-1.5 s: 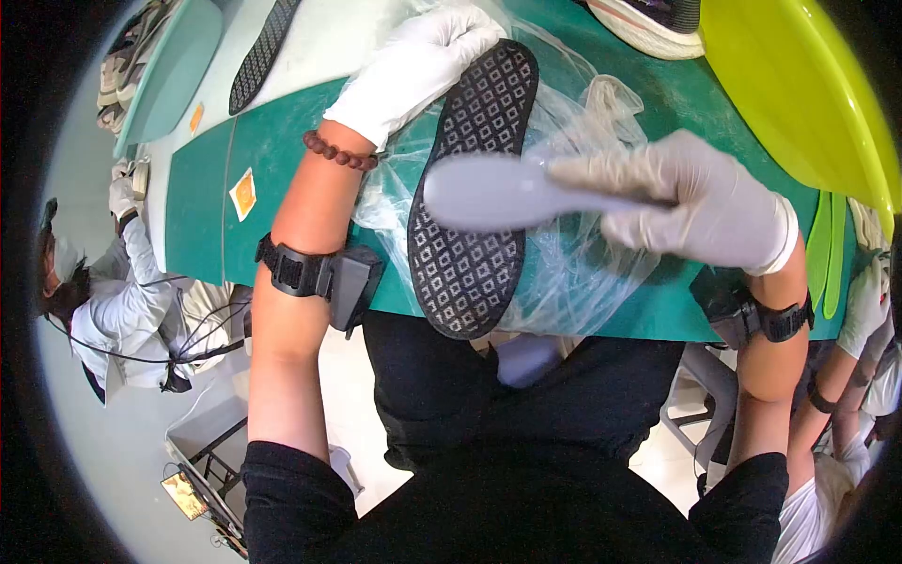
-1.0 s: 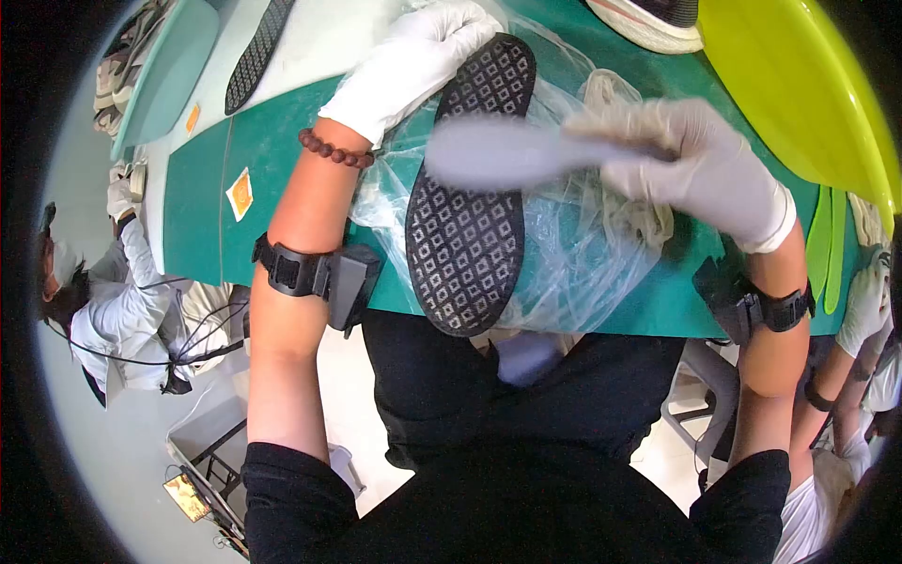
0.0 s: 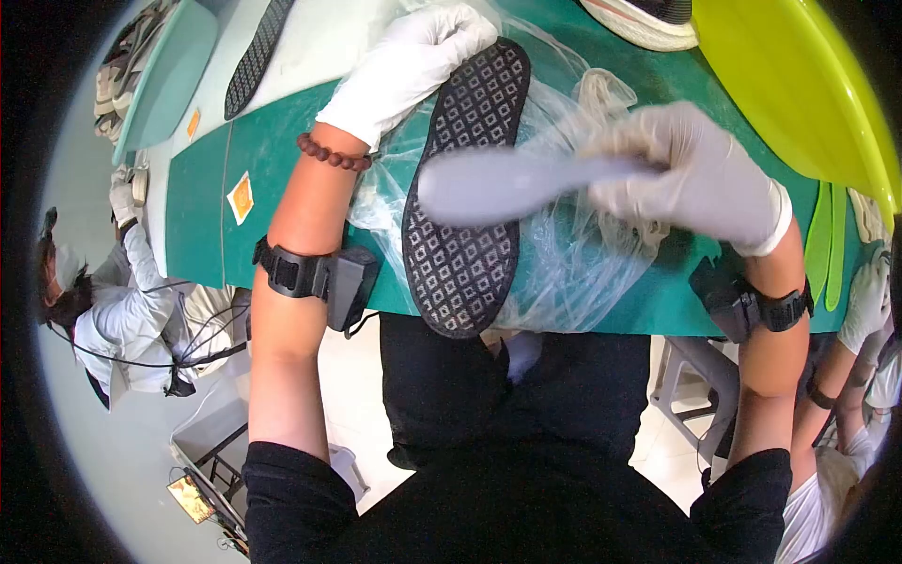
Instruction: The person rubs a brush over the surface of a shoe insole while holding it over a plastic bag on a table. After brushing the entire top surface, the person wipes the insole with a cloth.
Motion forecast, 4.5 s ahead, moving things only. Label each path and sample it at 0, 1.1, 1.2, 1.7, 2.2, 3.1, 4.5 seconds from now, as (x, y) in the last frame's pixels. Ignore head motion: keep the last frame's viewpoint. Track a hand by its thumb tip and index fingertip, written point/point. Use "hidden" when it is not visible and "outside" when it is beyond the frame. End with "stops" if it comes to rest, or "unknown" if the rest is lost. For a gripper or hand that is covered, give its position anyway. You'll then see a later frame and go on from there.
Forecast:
grey plastic shoe brush: (536, 180) (541, 150) (539, 188) (550, 108) (537, 189) (539, 169) (545, 224)
right hand: (599, 202)/(575, 174) (604, 192)/(576, 154) (601, 215)/(571, 175) (605, 138)/(584, 104) (602, 217)/(570, 176) (603, 189)/(572, 145) (603, 199)/(580, 167)

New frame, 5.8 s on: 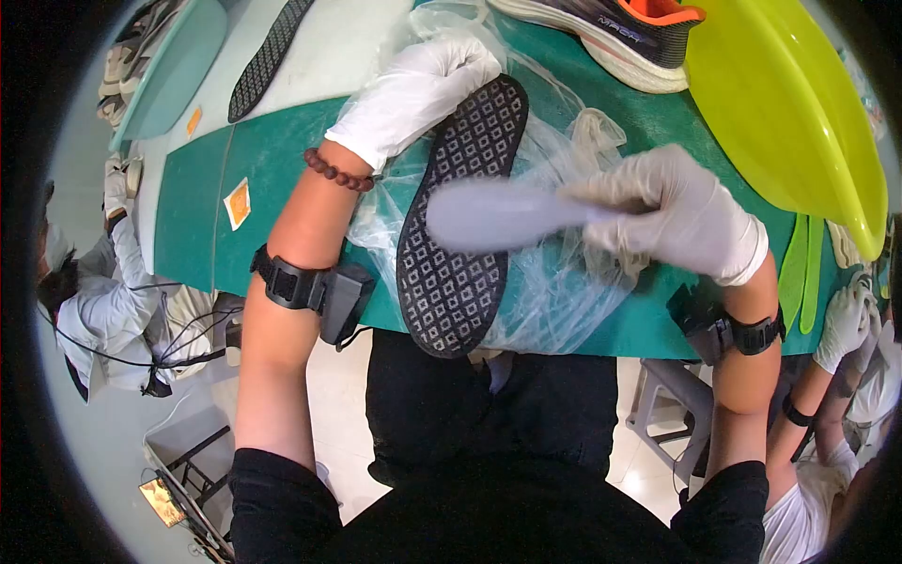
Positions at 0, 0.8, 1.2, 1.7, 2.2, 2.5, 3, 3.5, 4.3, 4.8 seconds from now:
grey plastic shoe brush: (540, 214) (527, 257) (535, 188) (459, 249) (503, 282) (510, 282) (536, 206) (562, 120) (456, 327) (499, 278)
black diamond-patterned insole: (459, 209) (462, 210) (458, 226) (457, 200) (480, 201) (487, 194) (475, 179) (503, 223) (462, 193) (447, 195)
left hand: (489, 68)/(477, 87) (490, 70)/(483, 86) (487, 71)/(482, 86) (488, 69)/(477, 77) (491, 66)/(489, 76) (498, 69)/(495, 76) (493, 69)/(488, 83) (349, 285)/(364, 267) (457, 320)/(492, 348) (454, 321)/(485, 362)
right hand: (591, 223)/(570, 189) (589, 240)/(558, 205) (599, 211)/(570, 165) (556, 362)/(540, 352) (548, 397)/(510, 386) (543, 430)/(502, 412) (467, 478)/(409, 417) (589, 73)/(523, 42) (466, 350)/(453, 273) (430, 241)/(460, 240)

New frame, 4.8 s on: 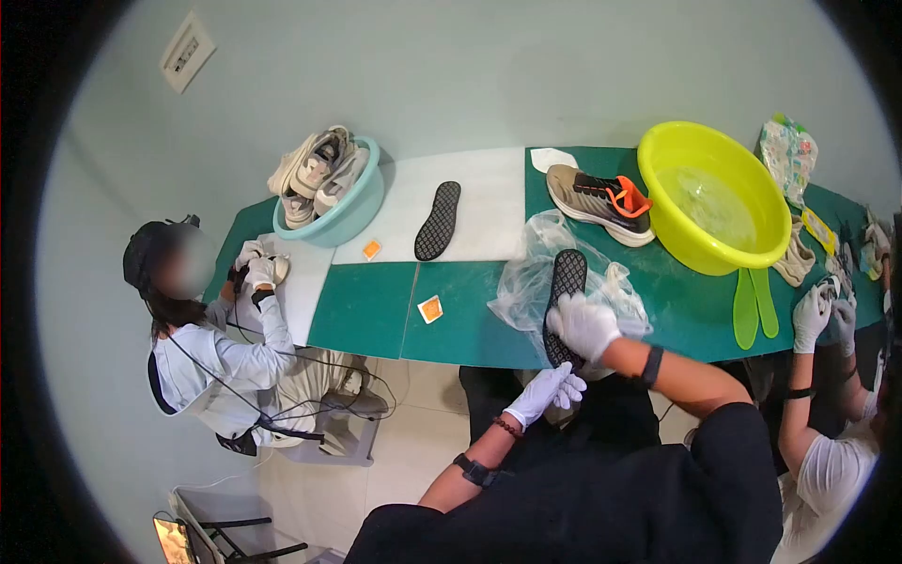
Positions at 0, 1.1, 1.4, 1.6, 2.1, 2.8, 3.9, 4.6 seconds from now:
grey plastic shoe brush: (585, 336) (608, 303) (613, 294) (612, 283) (617, 275) (622, 299) (585, 282) (598, 278)
left hand: (564, 363)/(579, 388) (565, 360)/(577, 388) (567, 358)/(576, 387) (566, 360)/(576, 389) (565, 360)/(575, 390) (524, 335)/(524, 337) (545, 241)/(540, 242) (563, 242)/(561, 244)
right hand: (556, 323)/(567, 323) (548, 322)/(559, 327) (565, 293)/(570, 296) (564, 276)/(567, 279) (563, 277)/(568, 276) (560, 276)/(575, 268) (595, 293)/(576, 264) (614, 288)/(597, 267)

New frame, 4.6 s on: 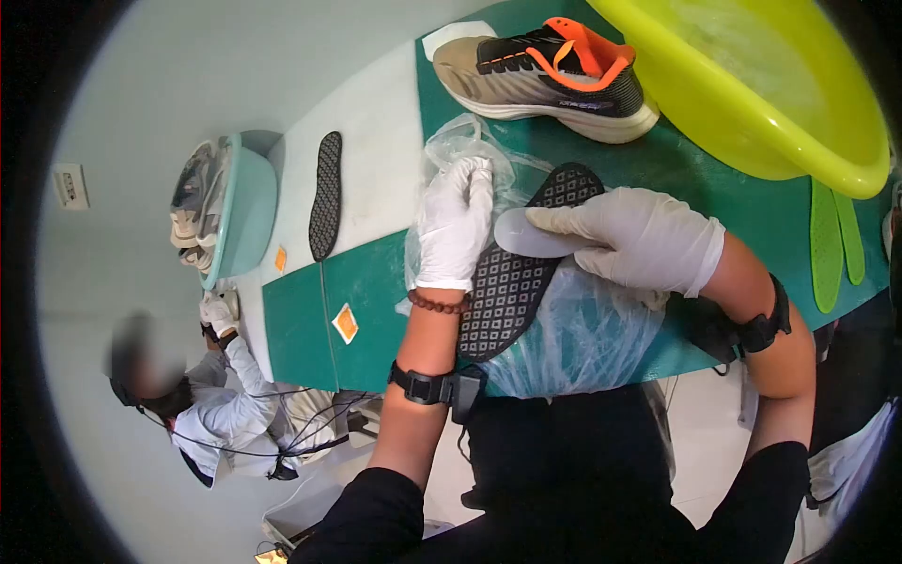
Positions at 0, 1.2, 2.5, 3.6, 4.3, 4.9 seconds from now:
grey plastic shoe brush: (552, 235) (542, 147) (542, 237) (553, 315) (543, 291) (538, 276)
black diamond-patterned insole: (519, 268) (521, 251) (532, 261) (526, 255) (523, 249) (525, 261)
left hand: (483, 171)/(485, 172) (520, 192)/(508, 195) (494, 176)/(489, 195) (488, 174)/(480, 168) (494, 174)/(483, 170) (495, 176)/(488, 167)
right hand: (590, 252)/(548, 211) (568, 178)/(549, 128) (562, 248)/(533, 205) (586, 311)/(530, 292) (576, 292)/(529, 269) (572, 283)/(529, 255)

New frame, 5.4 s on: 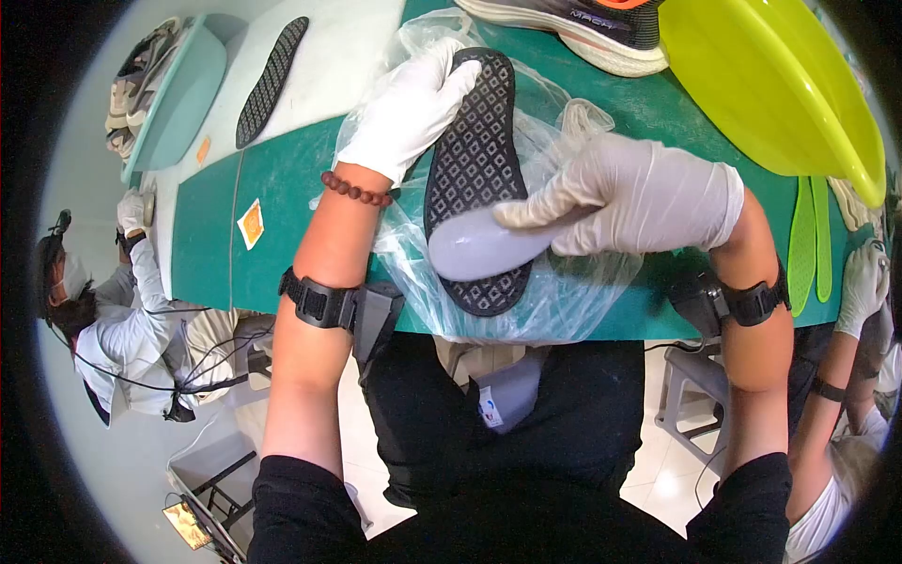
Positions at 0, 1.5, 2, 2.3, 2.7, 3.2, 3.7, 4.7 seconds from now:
grey plastic shoe brush: (519, 235) (511, 212) (510, 157) (512, 157) (512, 200) (517, 143) (505, 213) (510, 150)
right hand: (558, 247)/(507, 219) (547, 202)/(509, 170) (549, 170)/(511, 129) (551, 178)/(520, 140) (556, 200)/(515, 163) (557, 157)/(525, 118) (548, 221)/(502, 182) (556, 164)/(520, 125)

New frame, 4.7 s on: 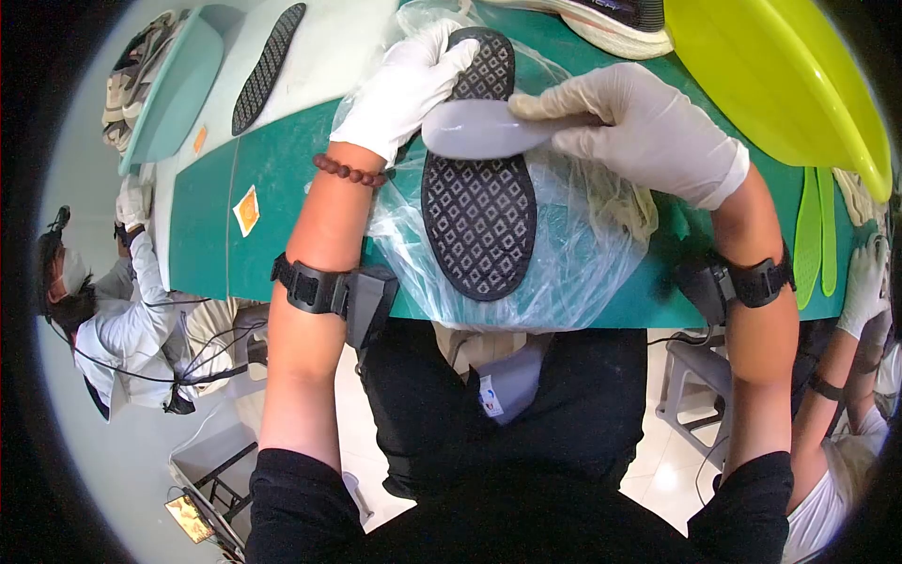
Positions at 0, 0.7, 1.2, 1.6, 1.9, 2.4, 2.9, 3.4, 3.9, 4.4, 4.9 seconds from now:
grey plastic shoe brush: (510, 130) (518, 181) (517, 132) (521, 149) (528, 146) (522, 140) (515, 219) (512, 134) (509, 222) (513, 130) (507, 197)
black diamond-patterned insole: (478, 168) (477, 159) (477, 171) (476, 168) (475, 169) (465, 179) (458, 167) (456, 173) (452, 167) stops
right hand: (558, 144)/(520, 104) (571, 180)/(517, 142) (555, 132)/(520, 93) (574, 149)/(531, 123) (557, 152)/(545, 127) (552, 140)/(539, 109) (545, 204)/(521, 166) (540, 160)/(511, 114) (547, 222)/(501, 186) (544, 164)/(512, 122) (545, 204)/(510, 169)

